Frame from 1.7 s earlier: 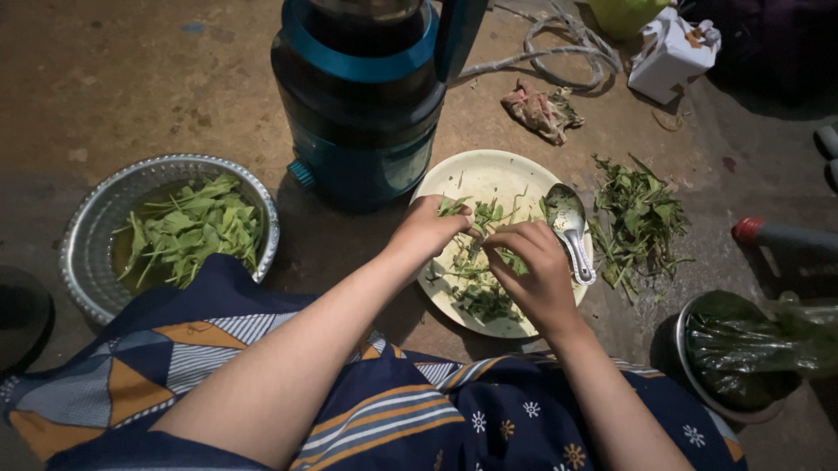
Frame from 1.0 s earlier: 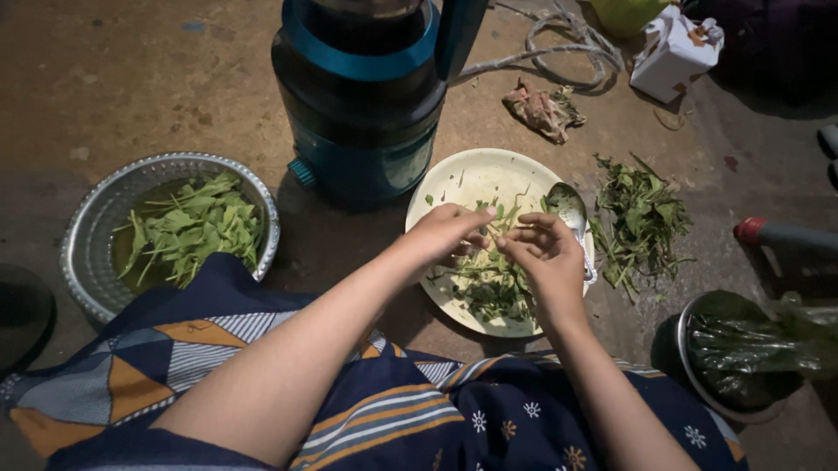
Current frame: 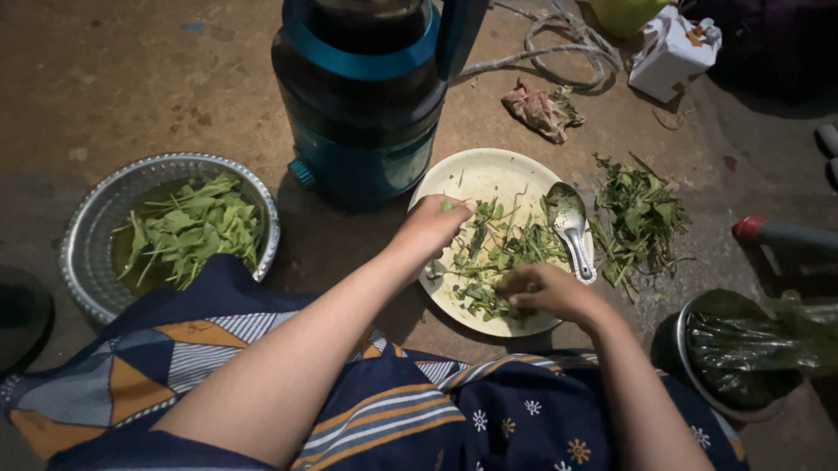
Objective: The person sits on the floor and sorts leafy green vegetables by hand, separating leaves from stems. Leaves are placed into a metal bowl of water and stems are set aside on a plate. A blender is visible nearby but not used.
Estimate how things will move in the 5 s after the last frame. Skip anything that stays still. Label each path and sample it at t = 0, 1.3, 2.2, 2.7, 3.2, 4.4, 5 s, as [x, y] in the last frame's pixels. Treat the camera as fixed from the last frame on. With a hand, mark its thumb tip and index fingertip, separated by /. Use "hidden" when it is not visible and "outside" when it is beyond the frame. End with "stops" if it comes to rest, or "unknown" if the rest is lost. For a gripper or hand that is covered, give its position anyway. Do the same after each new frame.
small bunch of green leaves: [449, 205] [448, 204] [451, 202] [451, 203] [451, 202] [467, 228] [474, 233]
left hand: [470, 208]/[464, 212] [470, 206]/[467, 215] [472, 204]/[469, 212] [472, 207]/[470, 218] [469, 205]/[469, 215] [494, 246]/[490, 247] [507, 259]/[497, 258]
right hand: [513, 301]/[504, 287] [529, 284]/[526, 273] [522, 285]/[508, 267] [522, 262]/[520, 253] [578, 226]/[581, 207] [522, 249]/[521, 239] [522, 250]/[526, 243]

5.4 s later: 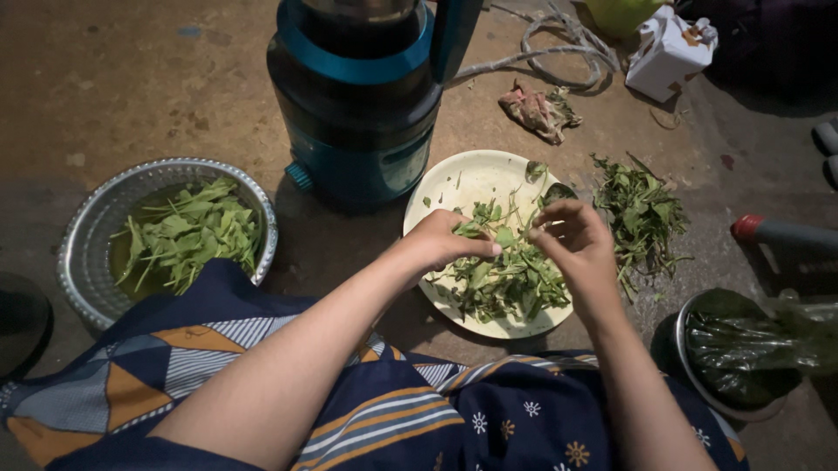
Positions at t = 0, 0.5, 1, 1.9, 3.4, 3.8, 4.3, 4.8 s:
small bunch of green leaves: [470, 230] [468, 231] [458, 220] [428, 186] [490, 217] [490, 212] [487, 204] [490, 210]
long leafy green stem: hidden hidden hidden [504, 240] [531, 221] [535, 224] [537, 221] [523, 228]
left hand: [498, 254]/[493, 247] [492, 256]/[490, 249] [490, 249]/[486, 224] [456, 194]/[445, 193] [504, 228]/[514, 210] [499, 226]/[511, 204] [526, 219]/[510, 192] [514, 220]/[513, 208]
right hand: [533, 233]/[544, 214] [512, 249]/[505, 238] [513, 254]/[509, 240] [521, 243]/[521, 232] [544, 243]/[543, 238] [551, 236]/[545, 238] [548, 235]/[548, 236] [524, 244]/[527, 242]

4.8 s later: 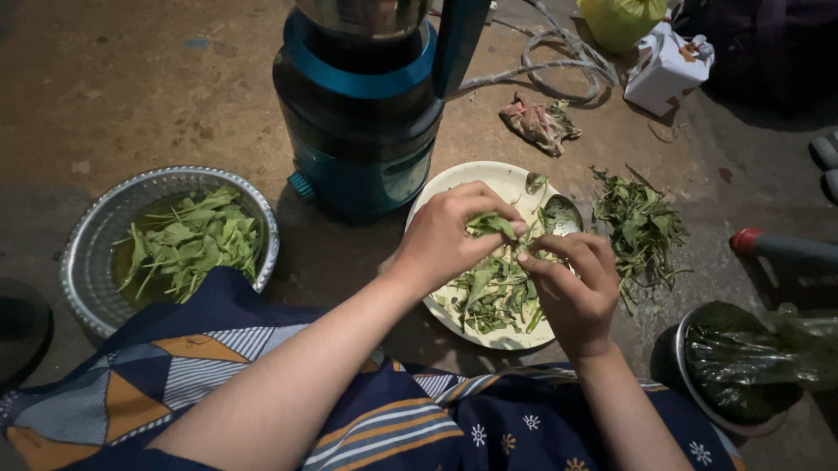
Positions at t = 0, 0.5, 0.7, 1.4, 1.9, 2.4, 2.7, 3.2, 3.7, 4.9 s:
small bunch of green leaves: [490, 225] [460, 194] [454, 192] [453, 191] [446, 188] [448, 193] [462, 211] [462, 221] stops
long leafy green stem: [522, 243] [512, 232] [519, 228] [531, 217] [536, 212] [525, 227] [504, 252] [517, 244] [525, 240] [527, 240]
left hand: [513, 236]/[513, 223] [493, 198]/[480, 194] [488, 195]/[473, 194] [484, 194]/[468, 193] [475, 190]/[463, 195] [475, 194]/[463, 195] [484, 220]/[469, 211] [484, 229]/[470, 229] [473, 229]/[470, 238] [475, 232]/[484, 244]
right hand: [523, 259]/[526, 258] [534, 255]/[535, 256] [540, 251]/[548, 252] [566, 234]/[572, 221] [585, 227]/[593, 217] [552, 241]/[555, 228] [519, 260]/[517, 247] [531, 250]/[529, 228] [549, 241]/[543, 222] [552, 240]/[551, 223]

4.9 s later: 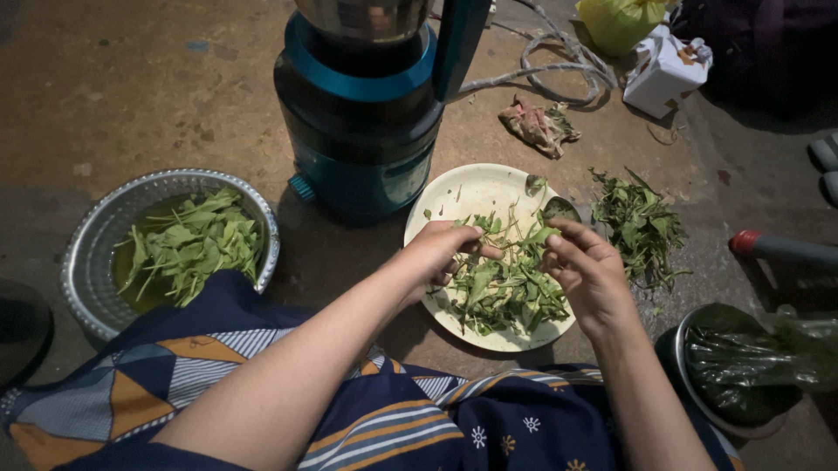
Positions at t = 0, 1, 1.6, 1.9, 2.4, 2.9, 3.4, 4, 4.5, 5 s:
long leafy green stem: [526, 241] [523, 252] [526, 246] [521, 243] [520, 243] [511, 245] [511, 246] [500, 251] [512, 241] [502, 244]
left hand: [475, 233]/[483, 245] [473, 227]/[479, 240] [483, 247]/[492, 262] [484, 247]/[491, 265] [486, 230]/[488, 232] [495, 226]/[497, 225] [493, 227]/[476, 239] [500, 248]/[487, 252] [475, 232]/[493, 243] [475, 236]/[495, 257]
right hand: [552, 241]/[551, 224] [537, 263]/[532, 248] [549, 249]/[549, 245] [545, 245]/[529, 232] [545, 247]/[539, 240] [528, 254]/[520, 250] [530, 252]/[513, 256] [513, 261]/[508, 244] [533, 249]/[531, 235] [520, 252]/[521, 240]

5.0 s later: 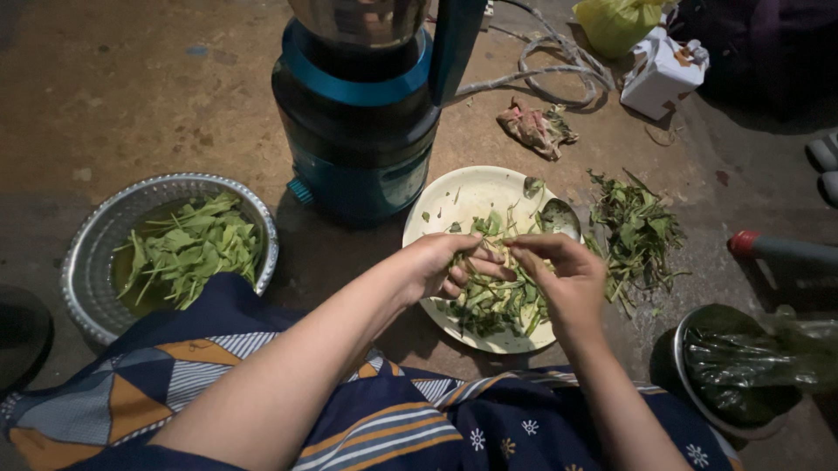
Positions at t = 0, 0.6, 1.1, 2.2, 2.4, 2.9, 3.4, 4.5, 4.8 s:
small bunch of green leaves: [460, 243] [460, 238] [454, 222] [444, 212] [443, 214] [475, 214] [438, 203] hidden hidden
long leafy green stem: [500, 246] [489, 252] [476, 261] hidden hidden hidden hidden hidden hidden
left hand: [473, 238]/[494, 259] [477, 242]/[488, 255] [461, 231]/[479, 241] [452, 220]/[470, 228] [455, 226]/[470, 230] [486, 226]/[485, 249] [456, 225]/[407, 246] [460, 285]/[455, 261] [459, 271]/[453, 251]
right hand: [517, 254]/[519, 242] [506, 265]/[497, 254] [478, 275]/[479, 261] [510, 270]/[511, 264] [548, 277]/[553, 267] [572, 271]/[575, 263] [719, 358]/[721, 355] [616, 287]/[614, 276] [576, 298]/[573, 289]

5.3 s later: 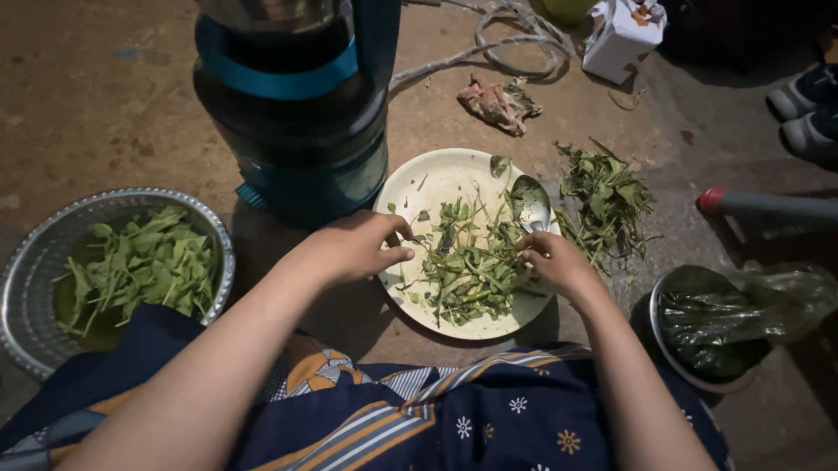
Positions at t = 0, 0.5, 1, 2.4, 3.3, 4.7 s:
right hand: [525, 254]/[519, 249] [535, 243]/[526, 241] [542, 268]/[543, 257] [503, 264]/[494, 250] [546, 269]/[534, 246] [519, 269]/[498, 237]

